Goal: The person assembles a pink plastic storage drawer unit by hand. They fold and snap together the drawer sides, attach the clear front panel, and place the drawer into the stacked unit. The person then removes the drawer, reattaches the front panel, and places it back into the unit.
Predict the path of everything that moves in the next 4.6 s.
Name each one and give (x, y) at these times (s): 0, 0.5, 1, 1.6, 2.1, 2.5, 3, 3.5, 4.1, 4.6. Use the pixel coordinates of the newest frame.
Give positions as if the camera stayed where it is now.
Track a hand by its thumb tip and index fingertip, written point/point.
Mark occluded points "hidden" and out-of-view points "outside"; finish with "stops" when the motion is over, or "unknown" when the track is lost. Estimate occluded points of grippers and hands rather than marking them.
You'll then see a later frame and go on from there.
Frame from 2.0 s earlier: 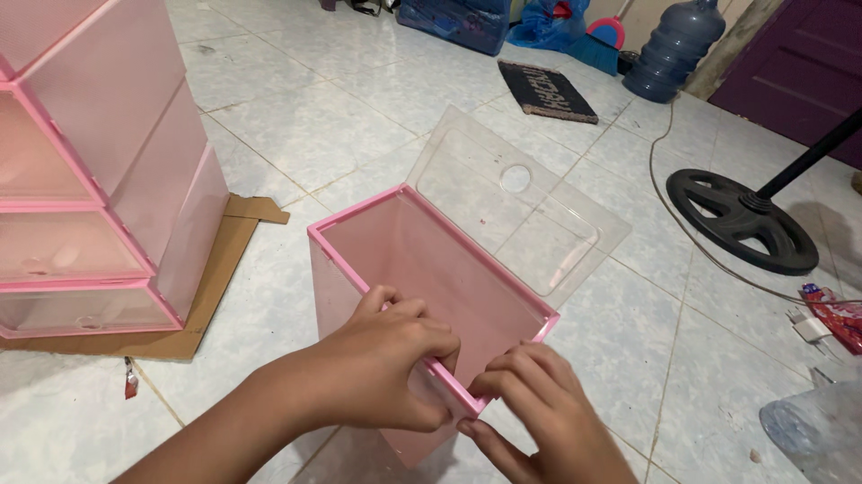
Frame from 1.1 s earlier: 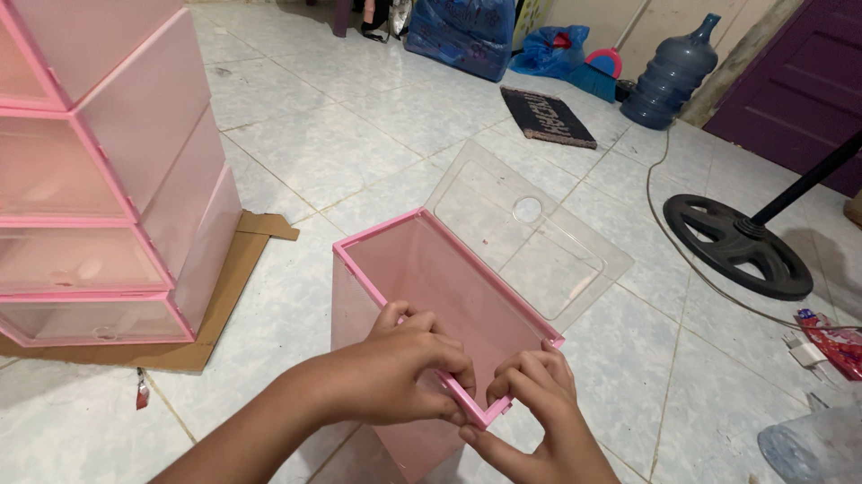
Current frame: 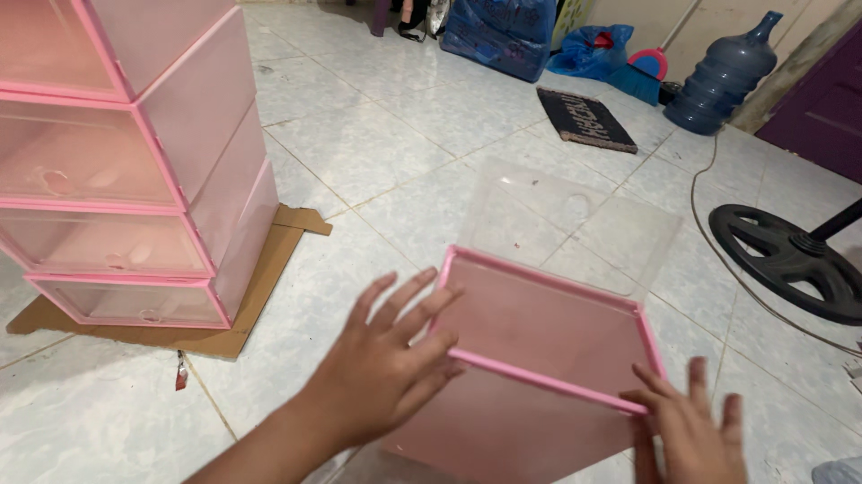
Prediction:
pink plastic drawer box with clear front: (532, 363) (537, 367) (536, 366) (545, 363) (525, 366) (522, 363) (517, 369) (516, 376) (512, 383) (507, 381)
left hand: (452, 371)/(441, 343) (444, 363)/(449, 357) (431, 383)/(434, 362) (462, 406)/(478, 378) (484, 412)/(474, 389) (509, 456)/(492, 412) (470, 413)/(453, 353) (481, 432)/(458, 419) (494, 437)/(471, 414) (449, 439)/(445, 428)
right hand: (633, 427)/(635, 399) (466, 415)/(479, 367) (476, 422)/(475, 383) (492, 412)/(490, 376) (491, 452)/(494, 414) (512, 468)/(520, 398) (541, 450)/(518, 394) (489, 436)/(514, 413) (538, 431)/(567, 403) (563, 444)/(574, 414)

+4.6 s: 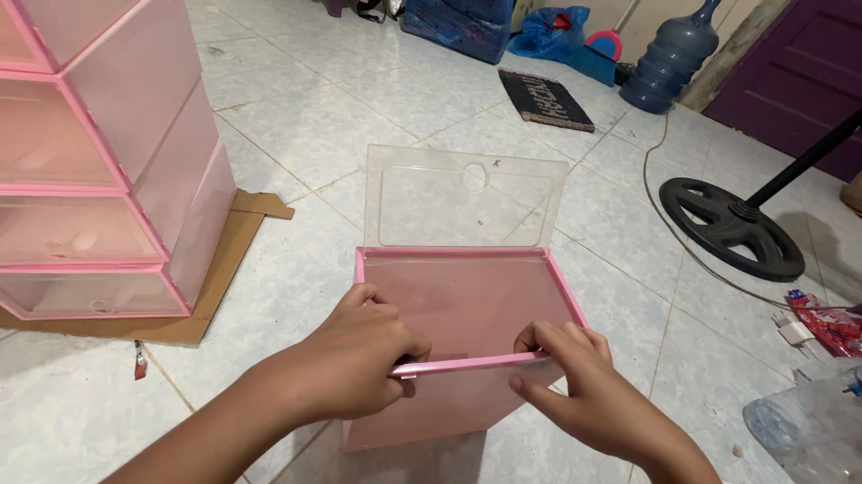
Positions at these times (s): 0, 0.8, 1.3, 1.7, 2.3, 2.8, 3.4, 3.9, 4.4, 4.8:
pink plastic drawer box with clear front: (461, 339) (461, 331) (456, 339) (457, 338) (450, 337) (435, 310) (410, 314) (410, 304) (405, 306) (412, 302)
left hand: (405, 394)/(401, 385) (442, 368)/(429, 366) (431, 350)/(417, 368) (430, 353)/(405, 381) (490, 365)/(473, 374) (449, 308)/(437, 289) (457, 375)/(429, 367) (405, 315)/(398, 308) (429, 393)/(420, 365) (381, 315)/(386, 281)
right hand: (515, 394)/(526, 366) (432, 413)/(445, 363) (428, 404)/(443, 359) (455, 404)/(466, 370) (514, 392)/(512, 362) (459, 402)/(480, 339) (538, 290)/(512, 294) (526, 316)/(511, 315) (450, 364)/(446, 349) (446, 374)/(454, 363)

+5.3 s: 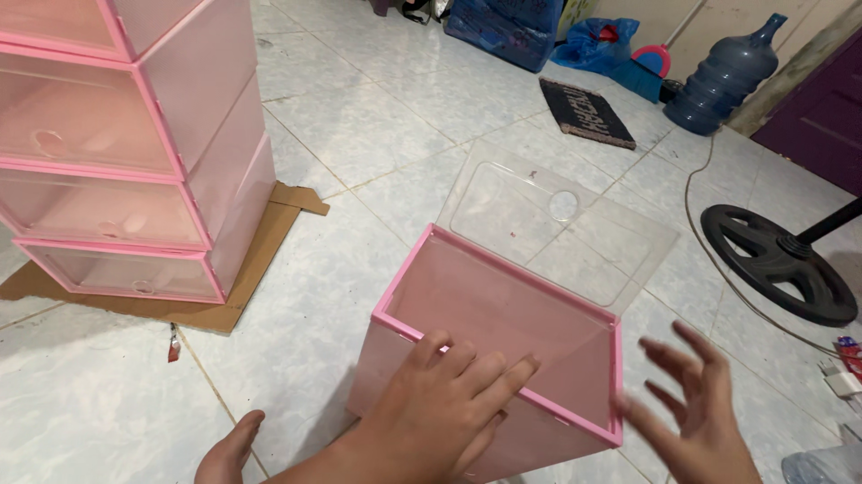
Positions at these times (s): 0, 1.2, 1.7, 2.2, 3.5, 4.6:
pink plastic drawer box with clear front: (485, 356) (491, 348) (484, 354) (485, 346) (488, 345) (488, 373)
left hand: (497, 421)/(530, 359) (410, 298)/(406, 257) (404, 296)/(408, 257) (409, 303)/(437, 274) (499, 343)/(492, 298) (420, 269)/(424, 266)
right hand: (623, 392)/(683, 323) (487, 366)/(490, 356) (477, 360)/(479, 365) (524, 306)/(552, 281) (546, 299)/(583, 276) (597, 405)/(628, 360)

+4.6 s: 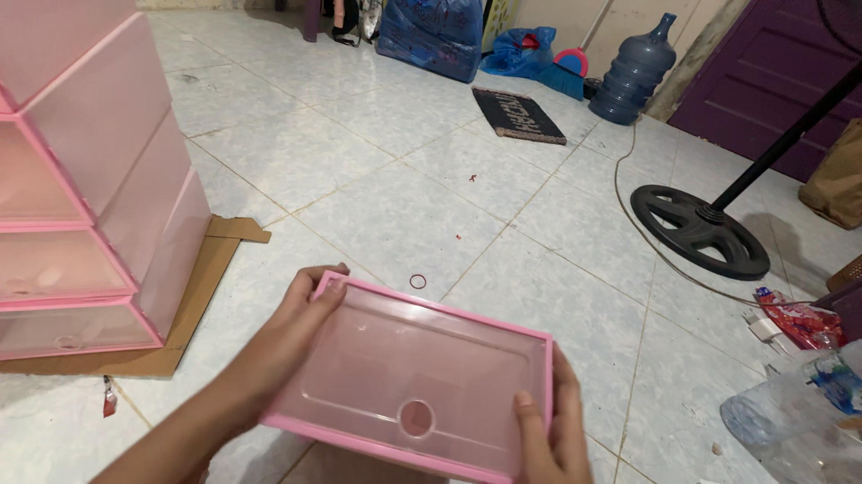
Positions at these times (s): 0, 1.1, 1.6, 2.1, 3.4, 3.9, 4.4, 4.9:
pink plastic drawer box with clear front: (418, 383) (385, 335) (385, 339) (386, 334) (28, 236) (124, 223) (176, 229) (188, 229)
left hand: (334, 290)/(345, 286) (322, 396)/(319, 410) (305, 389)/(303, 404) (299, 381)/(304, 372) (83, 349)/(101, 275) (178, 312)/(136, 290) (190, 334)/(160, 317) (201, 345)/(167, 323)
right hand: (526, 397)/(552, 348) (486, 413)/(476, 412) (469, 414)/(464, 415) (488, 407)/(459, 406) (322, 278)/(333, 269) (329, 264)/(327, 268) (318, 282)/(319, 289) (316, 287)/(326, 296)

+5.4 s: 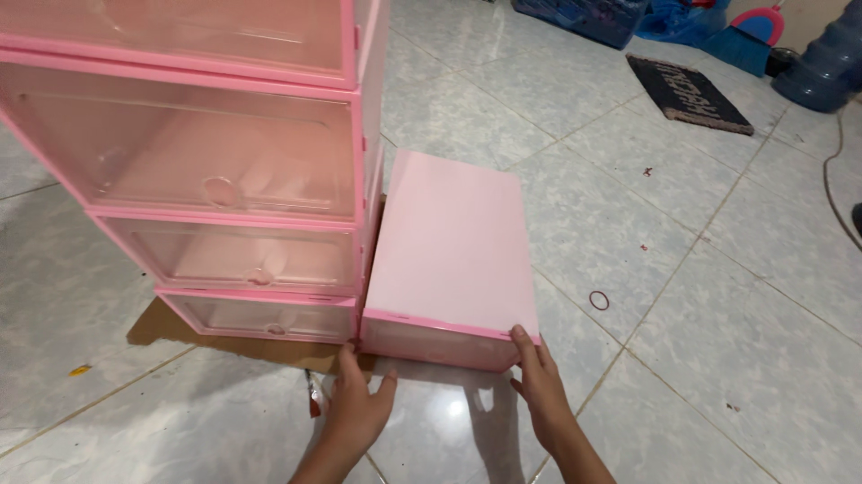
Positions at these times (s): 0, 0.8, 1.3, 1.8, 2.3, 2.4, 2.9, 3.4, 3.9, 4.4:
pink plastic drawer box with clear front: (448, 262) (447, 282) stops
pink plastic drawer box with clear front: outside outside outside outside outside outside hidden hidden hidden (594, 255)
left hand: (394, 374)/(350, 342) (394, 352)/(368, 323) unknown
right hand: (521, 331)/(512, 333) (504, 335)/(538, 316) outside unknown

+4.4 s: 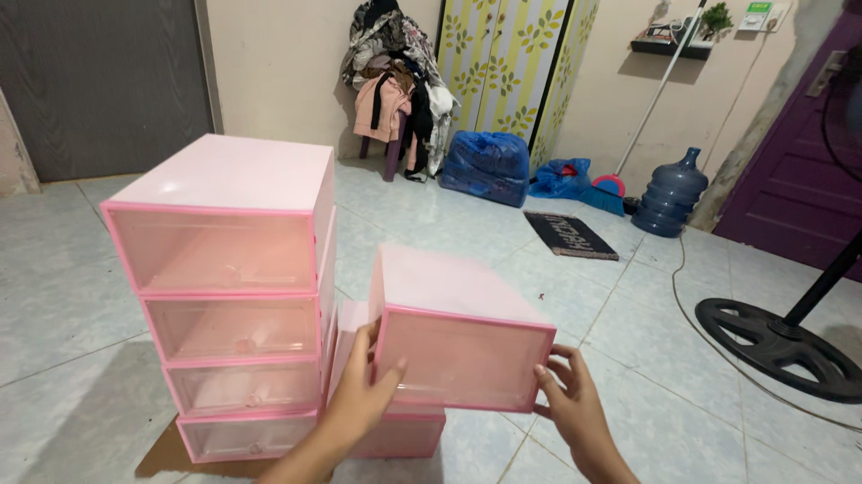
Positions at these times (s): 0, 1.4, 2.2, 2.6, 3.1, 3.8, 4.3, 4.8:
pink plastic drawer box with clear front: (455, 336) (415, 473) (402, 471) (398, 471) outside (371, 454) (334, 454) (327, 483)
left hand: (403, 356)/(386, 320) (342, 467)/(315, 423) (335, 471)/(314, 441) (322, 473)/(315, 443) outside/(378, 416) outside/(411, 378) outside/(461, 396) outside/(514, 444)
right hand: (538, 365)/(544, 351) (510, 428)/(504, 396) outside outside (507, 476)/(514, 473) (524, 444)/(526, 362) (530, 381)/(539, 297) (607, 362)/(581, 330)

